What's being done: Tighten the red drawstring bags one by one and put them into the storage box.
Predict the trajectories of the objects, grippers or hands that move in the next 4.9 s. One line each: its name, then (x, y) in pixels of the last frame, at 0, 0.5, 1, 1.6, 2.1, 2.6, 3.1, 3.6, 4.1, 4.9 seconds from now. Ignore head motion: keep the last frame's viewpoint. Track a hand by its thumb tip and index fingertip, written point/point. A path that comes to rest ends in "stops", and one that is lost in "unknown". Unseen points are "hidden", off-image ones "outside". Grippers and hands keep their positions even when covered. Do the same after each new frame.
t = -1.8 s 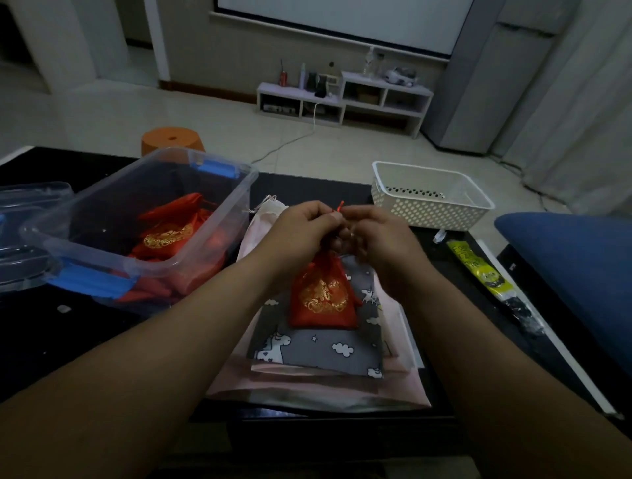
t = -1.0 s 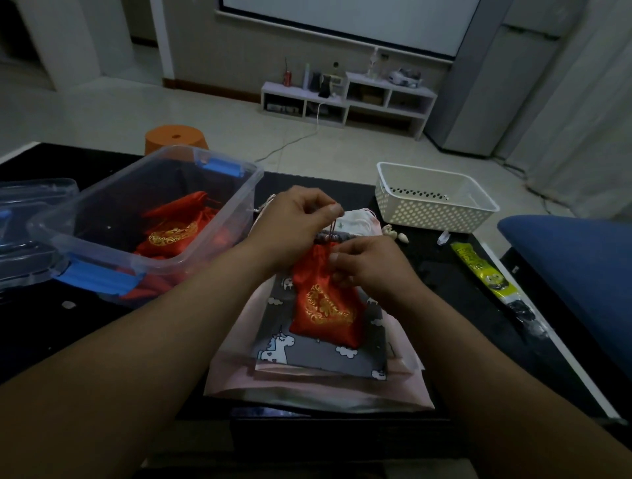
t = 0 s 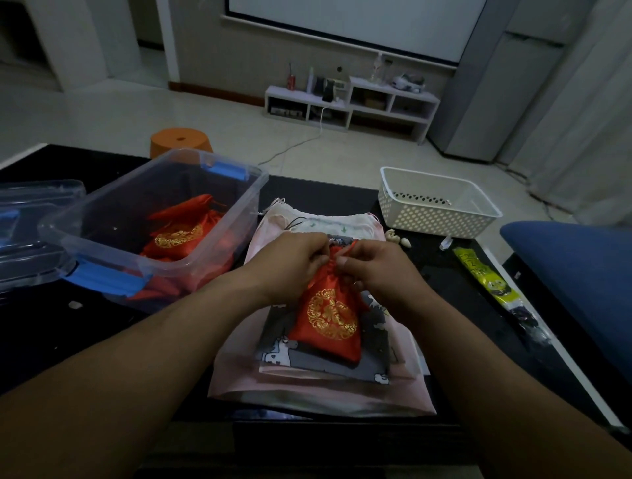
red drawstring bag with gold emblem: (330, 313) (330, 317) (328, 322) (329, 324) (325, 325) (325, 323) (335, 306) (339, 302) (335, 275) (164, 227)
left hand: (325, 256)/(323, 262) (336, 270)/(334, 279) (338, 273)/(336, 272) (332, 272)/(328, 273) (333, 272)/(333, 278) (331, 270)/(321, 275) (324, 268)/(316, 271) (336, 254)/(325, 275) (317, 231)/(314, 245) (135, 182)/(134, 169)
right hand: (339, 262)/(336, 262) (341, 266)/(336, 268) (345, 267)/(340, 264) (337, 268)/(331, 264) (336, 268)/(331, 264) (340, 264)/(339, 266) (351, 261)/(345, 269) (352, 251)/(345, 256) (345, 242)/(336, 255) (184, 186)/(199, 196)

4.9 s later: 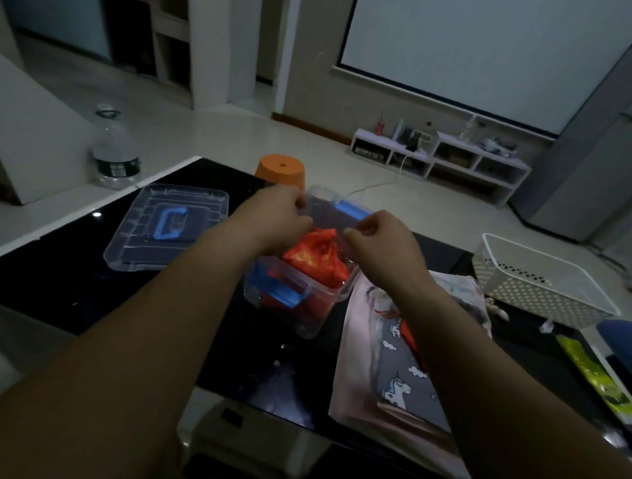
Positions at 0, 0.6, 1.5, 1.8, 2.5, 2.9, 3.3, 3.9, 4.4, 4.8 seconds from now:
red drawstring bag with gold emblem: (317, 255) (325, 259) (332, 254) stops
red drawstring bag with gold emblem: (408, 336) (408, 336) (441, 339) (431, 341) (462, 365) (463, 368) (468, 368) (466, 366) (461, 366) (471, 365)
left hand: (312, 217)/(308, 204) (314, 285)/(315, 277) (414, 328)/(397, 332) (409, 336)/(403, 332) (441, 320)/(429, 334) (427, 334)/(425, 340) (422, 314)/(411, 332) (410, 301)/(409, 306) (379, 306)/(390, 308) (438, 283)/(429, 288)
right hand: (347, 228)/(352, 237) (339, 247)/(332, 250) (456, 337)/(463, 348) (427, 324)/(430, 326) (466, 321)/(448, 320) (472, 320)/(462, 320) (507, 324)/(490, 323) (507, 337)/(502, 336) (516, 359)/(521, 359) (508, 307)/(498, 311)

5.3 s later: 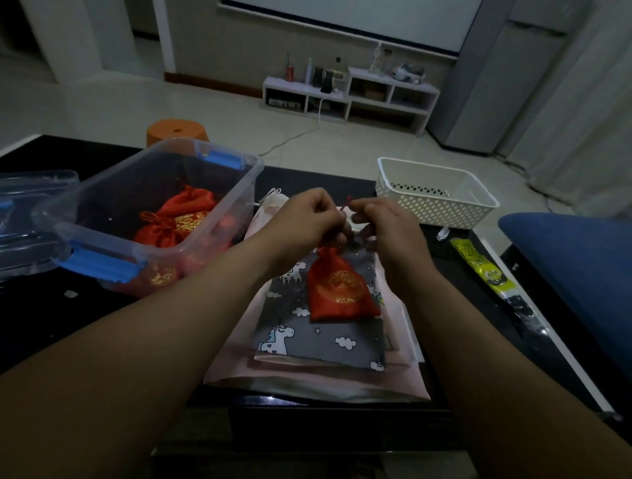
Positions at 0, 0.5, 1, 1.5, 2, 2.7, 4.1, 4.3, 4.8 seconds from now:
red drawstring bag with gold emblem: (340, 288) (336, 291) (337, 297) (338, 297) (340, 300) (342, 302) (345, 314) (344, 316) (344, 322)
left hand: (340, 216)/(338, 216) (318, 207)/(319, 207) (328, 196)/(319, 207) (341, 226)/(342, 210) (326, 250)/(323, 257) (330, 254)/(325, 258) (332, 266)/(323, 269) stops
right hand: (367, 211)/(350, 207) (338, 249)/(329, 248) (336, 257)/(331, 256) (334, 250)/(329, 258) (338, 251)/(336, 259) (337, 253)/(337, 258) (339, 261)/(336, 257) (335, 260)/(330, 257) (334, 263)/(332, 260)

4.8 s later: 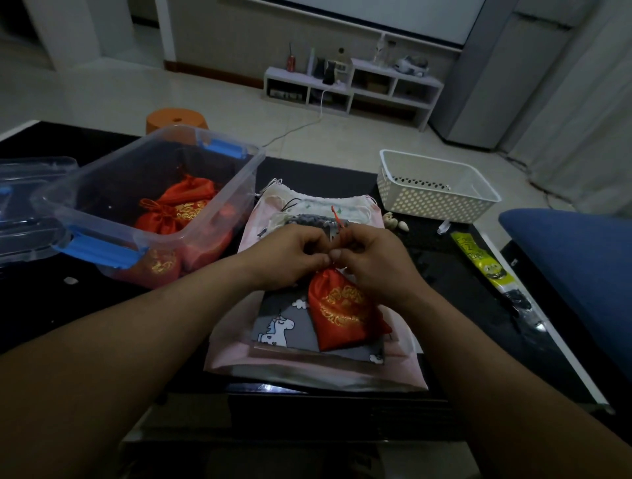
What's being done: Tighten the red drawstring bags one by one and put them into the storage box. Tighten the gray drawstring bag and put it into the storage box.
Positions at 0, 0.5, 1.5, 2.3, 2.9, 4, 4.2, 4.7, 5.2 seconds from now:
red drawstring bag with gold emblem: (344, 312) (344, 316) (348, 288) (246, 140) (171, 207) (170, 220) stops
gray unicorn drawstring bag: (298, 316) (298, 316) (298, 316) (298, 316) (298, 316) (327, 291) (328, 290) (337, 298) (325, 304)
left hand: (328, 258)/(322, 261) (326, 266)/(316, 264) (338, 243)/(332, 256) (193, 113)/(191, 90) (138, 152)/(147, 156) (293, 237)/(283, 247) (296, 230)/(297, 229) (291, 237)/(307, 218) (297, 204)/(304, 206)
right hand: (334, 254)/(333, 251) (332, 259)/(327, 256) (350, 232)/(347, 233) (261, 141)/(258, 153) (180, 171)/(206, 156) (369, 250)/(368, 258) (368, 240)/(363, 237) (392, 204)/(370, 220) (378, 220)/(369, 222)

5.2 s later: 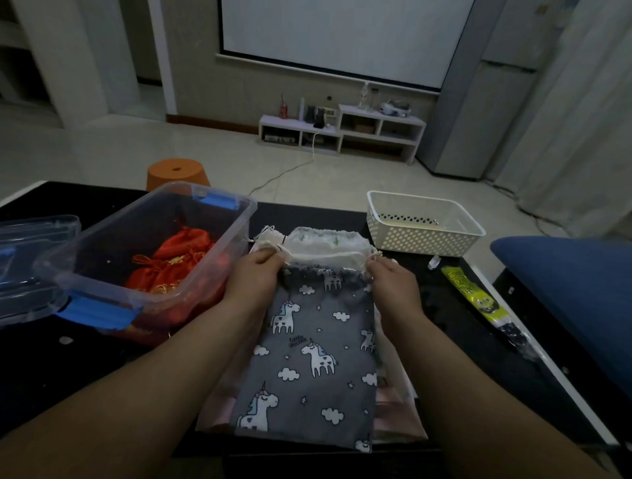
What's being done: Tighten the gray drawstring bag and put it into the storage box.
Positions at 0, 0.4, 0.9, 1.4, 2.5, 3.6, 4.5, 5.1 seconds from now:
gray unicorn drawstring bag: (316, 354) (313, 358) (311, 363) (310, 365) (321, 351) (335, 358) (312, 370) (317, 376)
left hand: (287, 252)/(294, 253) (285, 251)/(289, 260) (283, 254)/(291, 265) (280, 256)/(291, 268) (242, 253)/(242, 259) (347, 228)/(358, 248) (346, 203)/(352, 227) (338, 289)/(333, 283)
right hand: (366, 263)/(357, 265) (360, 256)/(359, 254) (361, 248)/(352, 258) (360, 303)/(342, 288) (427, 259)/(426, 272) (391, 213)/(371, 220) (320, 289)/(315, 293) (342, 285)/(339, 298)

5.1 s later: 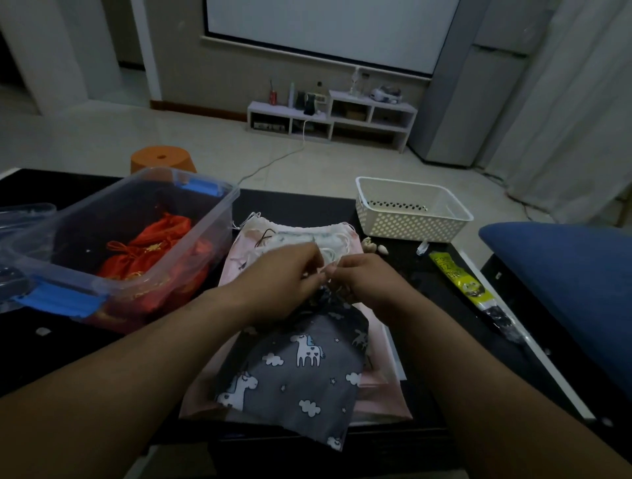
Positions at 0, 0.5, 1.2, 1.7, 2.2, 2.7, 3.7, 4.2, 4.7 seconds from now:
gray unicorn drawstring bag: (302, 360) (298, 366) (290, 354) (282, 362) (281, 368) (286, 366) (291, 374) (298, 369) (323, 361)
left hand: (324, 274)/(319, 268) (308, 267)/(296, 277) (313, 274)/(311, 288) (319, 282)/(317, 280) (314, 284)/(304, 285) (314, 284)/(307, 284) (309, 278)/(310, 282) (305, 273)/(302, 276) (296, 279)/(285, 279)
right hand: (328, 270)/(325, 284) (311, 268)/(312, 282) (319, 272)/(315, 274) (324, 279)/(321, 276) (315, 275)/(311, 273) (318, 272)/(313, 270) (316, 269)/(318, 271) (326, 267)/(330, 269) (333, 267)/(338, 273)

